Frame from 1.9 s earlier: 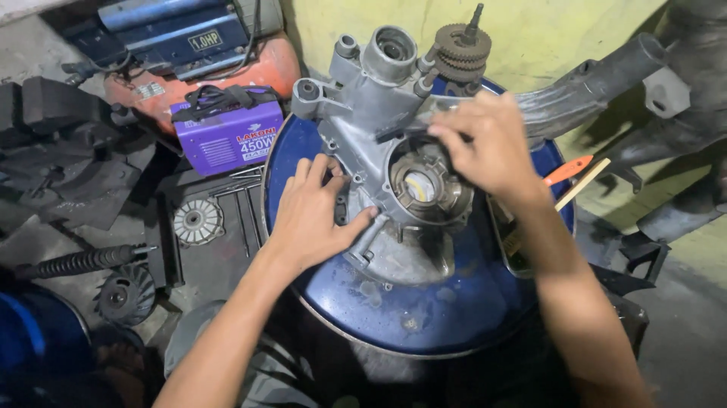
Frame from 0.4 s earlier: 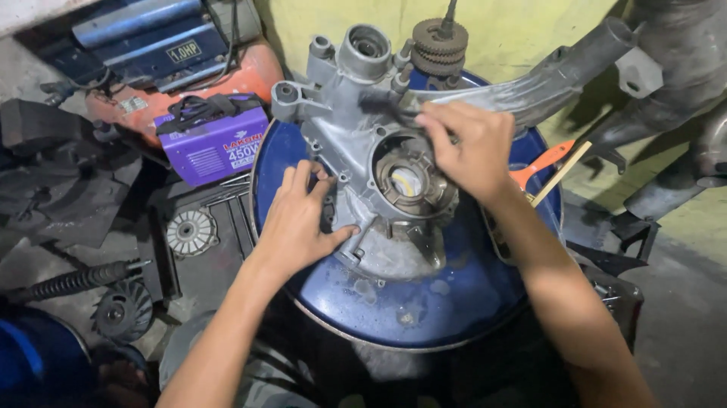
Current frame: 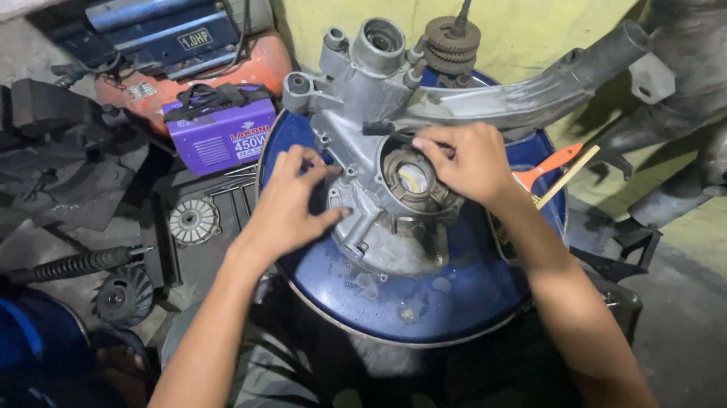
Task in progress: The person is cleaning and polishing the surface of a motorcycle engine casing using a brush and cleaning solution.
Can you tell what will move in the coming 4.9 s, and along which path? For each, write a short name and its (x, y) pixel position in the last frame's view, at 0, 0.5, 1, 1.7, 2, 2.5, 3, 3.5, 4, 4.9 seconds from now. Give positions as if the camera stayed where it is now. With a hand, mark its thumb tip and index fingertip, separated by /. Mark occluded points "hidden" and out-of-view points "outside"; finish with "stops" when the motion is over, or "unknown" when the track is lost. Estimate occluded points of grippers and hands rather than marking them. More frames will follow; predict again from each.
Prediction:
small black scrubbing brush: (411, 135) (491, 177) (426, 269) (441, 249) (430, 249) (425, 253) (419, 256) (437, 263) (576, 240) (560, 241)
left hand: (341, 217)/(337, 172) (324, 237)/(320, 184) (354, 266)/(349, 218) (353, 255)/(355, 232) (352, 259)/(355, 235) (349, 256)/(355, 237) (353, 260)/(357, 231) (357, 262)/(359, 231) (365, 257)/(359, 233) (356, 261)/(354, 232)
right hand: (421, 141)/(416, 140) (505, 177)/(504, 163) (452, 277)/(427, 273) (446, 266)/(436, 259) (442, 257)/(429, 253) (436, 261)/(423, 259) (432, 266)/(415, 254) (452, 265)/(436, 262) (593, 239)/(597, 253) (579, 241)/(562, 236)

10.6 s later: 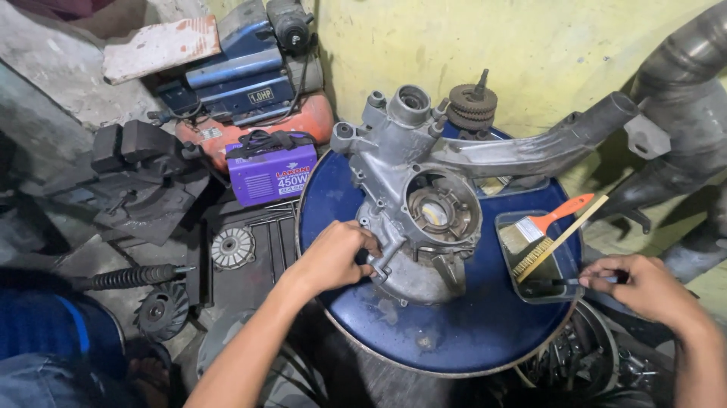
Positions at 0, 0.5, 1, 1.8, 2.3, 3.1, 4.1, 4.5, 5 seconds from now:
small black scrubbing brush: (575, 281) (576, 282) (579, 283) (650, 257) (612, 264) (593, 271) (620, 270) (603, 264) (563, 258)
right hand: (582, 280)/(583, 284) (585, 280)/(584, 286) (596, 283)/(585, 281) (674, 265)/(664, 258) (633, 270)/(620, 262) (602, 273)/(606, 268) (611, 273)/(617, 266) (611, 266)/(613, 265) (568, 261)/(571, 253)

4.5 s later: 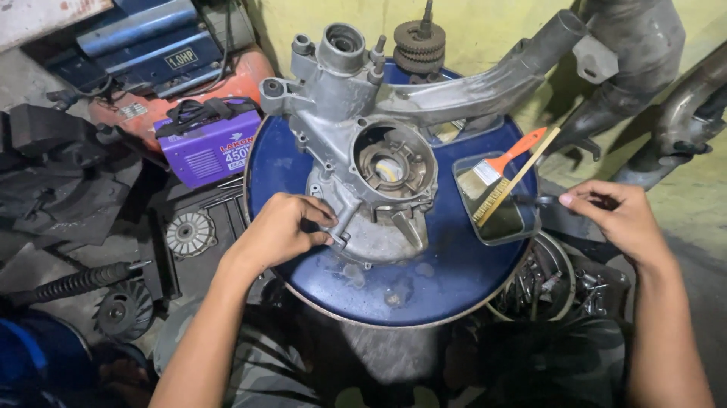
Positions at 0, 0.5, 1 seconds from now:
small black scrubbing brush: (557, 201) (517, 201) (413, 223)
right hand: (563, 201)/(565, 200) (522, 203)/(525, 194) (437, 225)/(412, 223)

